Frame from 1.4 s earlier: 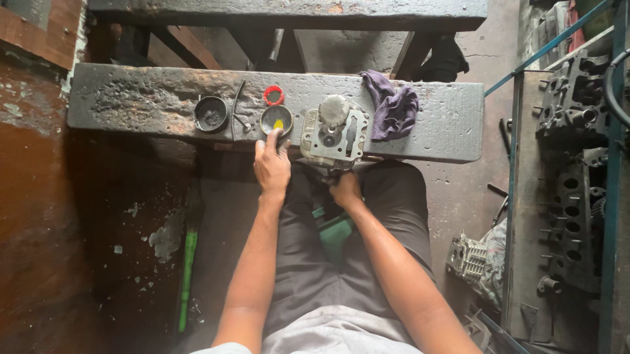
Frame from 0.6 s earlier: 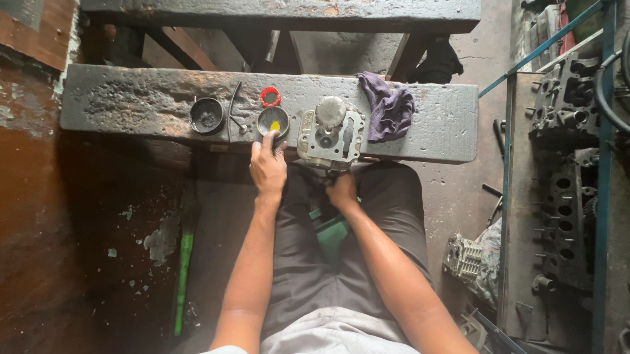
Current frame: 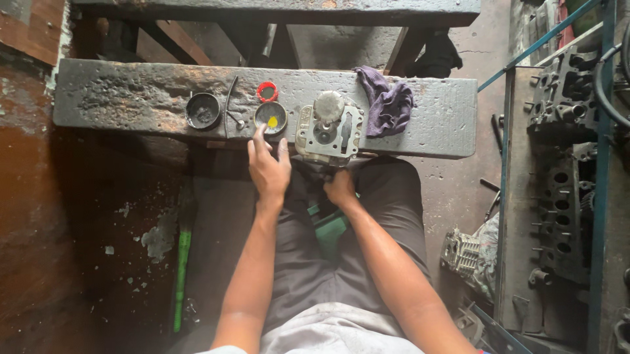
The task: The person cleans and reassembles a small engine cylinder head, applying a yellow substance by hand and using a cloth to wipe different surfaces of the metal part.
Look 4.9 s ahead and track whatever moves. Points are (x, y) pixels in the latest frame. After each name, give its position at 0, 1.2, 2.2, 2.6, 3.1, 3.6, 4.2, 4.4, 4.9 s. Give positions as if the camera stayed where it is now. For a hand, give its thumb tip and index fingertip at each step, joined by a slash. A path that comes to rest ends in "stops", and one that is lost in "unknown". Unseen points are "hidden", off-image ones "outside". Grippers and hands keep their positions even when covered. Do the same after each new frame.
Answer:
small round engine valve: (324, 137) (319, 135) (320, 136) (320, 137) (326, 137) (328, 139) (325, 150) (330, 149) (331, 151)
left hand: (284, 141)/(262, 123) (322, 160)/(309, 136) (320, 161)/(302, 130) (320, 179)/(311, 172) (321, 166)/(318, 160) (322, 170)/(319, 163) (319, 169)/(317, 164) (317, 179)/(324, 178) (318, 186)/(327, 185)
right hand: (326, 180)/(325, 172) (324, 179)/(323, 167) (322, 176)/(320, 163) (320, 176)/(323, 168) (326, 190)/(333, 190) (332, 176)/(337, 168) (317, 180)/(316, 179) (330, 155)/(326, 155) (332, 160)/(326, 161)

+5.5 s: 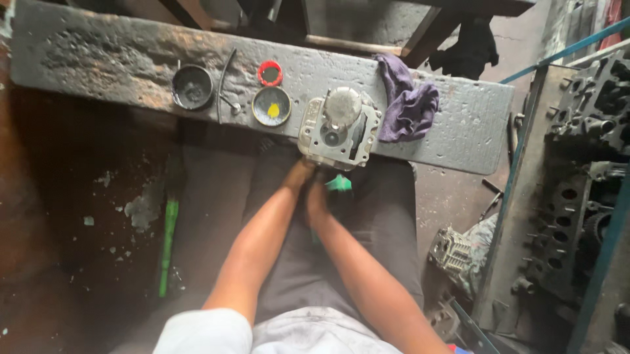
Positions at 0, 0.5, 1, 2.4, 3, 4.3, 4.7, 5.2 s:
left hand: (323, 152)/(329, 152) (324, 155)/(329, 154) (318, 155)/(326, 151) (323, 155)/(335, 158) (328, 167)/(338, 162) (320, 164)/(328, 157) (302, 161)/(283, 142) (291, 132)/(277, 108)
right hand: (319, 168)/(316, 167) (320, 166)/(319, 164) (323, 156)/(322, 154) unknown

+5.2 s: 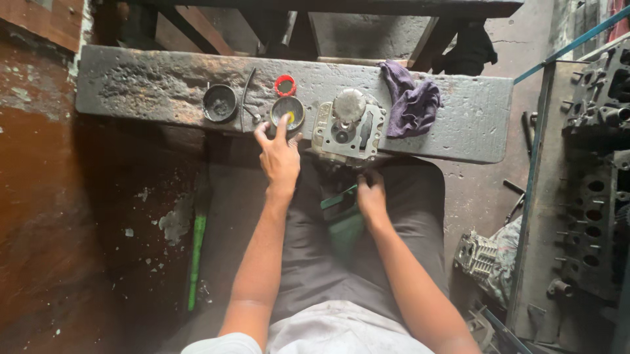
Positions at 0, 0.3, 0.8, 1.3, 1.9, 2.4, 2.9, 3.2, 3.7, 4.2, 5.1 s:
left hand: (298, 136)/(285, 115) (295, 137)/(285, 109) (298, 135)/(290, 113) (298, 135)/(290, 115) (335, 160)/(328, 139) (333, 162)/(330, 143) (333, 161)/(334, 139) (333, 161)/(327, 141) (331, 162)/(334, 141) (377, 167)/(361, 142) (297, 157)/(285, 148)
right hand: (360, 173)/(362, 169) (355, 169)/(358, 156) (353, 171)/(360, 157) (335, 175)/(336, 165) (330, 172)/(335, 160) (330, 173)/(335, 158) (332, 169)/(334, 157) (335, 171)/(336, 158) (332, 171)/(333, 158) (336, 165)/(344, 158) (331, 173)/(336, 166)

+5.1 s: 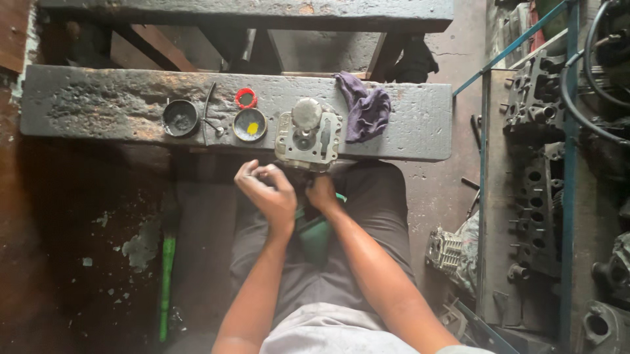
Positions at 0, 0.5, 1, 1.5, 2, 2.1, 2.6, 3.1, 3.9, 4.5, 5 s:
small round engine valve: (303, 144) (309, 140) (310, 139) (309, 144) (310, 154) (308, 151) (306, 158) (310, 158) (312, 157) (314, 151) (319, 151)
left hand: (268, 167)/(255, 160) (306, 171)/(296, 163) (306, 171)/(301, 165) (309, 177)/(291, 168) (295, 182)/(303, 182) (296, 176)/(301, 174) (298, 172)/(305, 176) (300, 175)/(305, 174) (303, 170)/(311, 174) (303, 181)/(315, 182) (306, 183)/(316, 182)
right hand: (305, 182)/(310, 175) (307, 185)/(307, 176) (314, 184)/(320, 176) (324, 159)/(324, 155) (303, 165)/(303, 161) (301, 175)/(302, 171) (294, 189)/(296, 184) (297, 187)/(299, 181) (297, 185)/(300, 178) (309, 164)/(313, 158) (314, 157)/(318, 152)

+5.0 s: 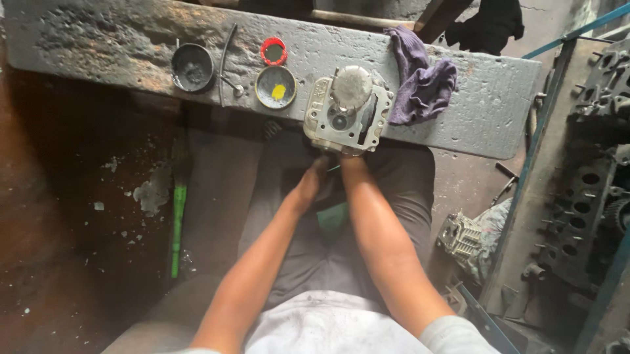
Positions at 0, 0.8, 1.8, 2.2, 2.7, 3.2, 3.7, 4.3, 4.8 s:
left hand: (322, 159)/(334, 157) (317, 145)/(325, 147) (323, 164)/(331, 160) (317, 147)/(327, 147) (319, 151)/(325, 148) (277, 135)/(258, 121) (286, 124)/(271, 96) stops
right hand: (334, 129)/(339, 121) (315, 151)/(322, 141) (327, 133)/(335, 124) (317, 151)/(326, 140) (318, 144)/(328, 132) (345, 134)/(357, 126) (359, 165)/(360, 153) (332, 163)/(333, 155) (330, 165)/(329, 156)

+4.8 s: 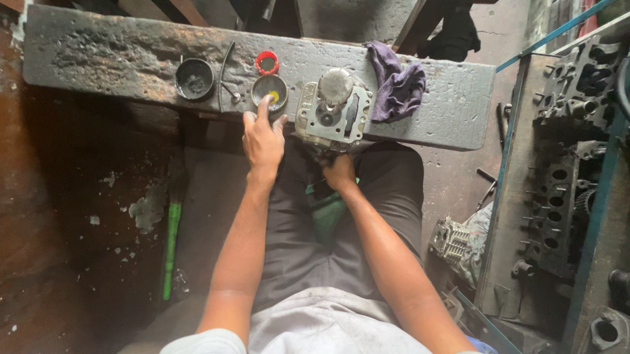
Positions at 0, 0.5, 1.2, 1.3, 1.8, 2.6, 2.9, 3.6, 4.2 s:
left hand: (286, 119)/(269, 96) (325, 145)/(317, 123) (325, 144)/(320, 125) (323, 144)/(322, 124) (326, 145)/(317, 123) (324, 142)/(310, 116) (324, 146)/(318, 126) (326, 143)/(305, 112) (405, 102)/(398, 87)

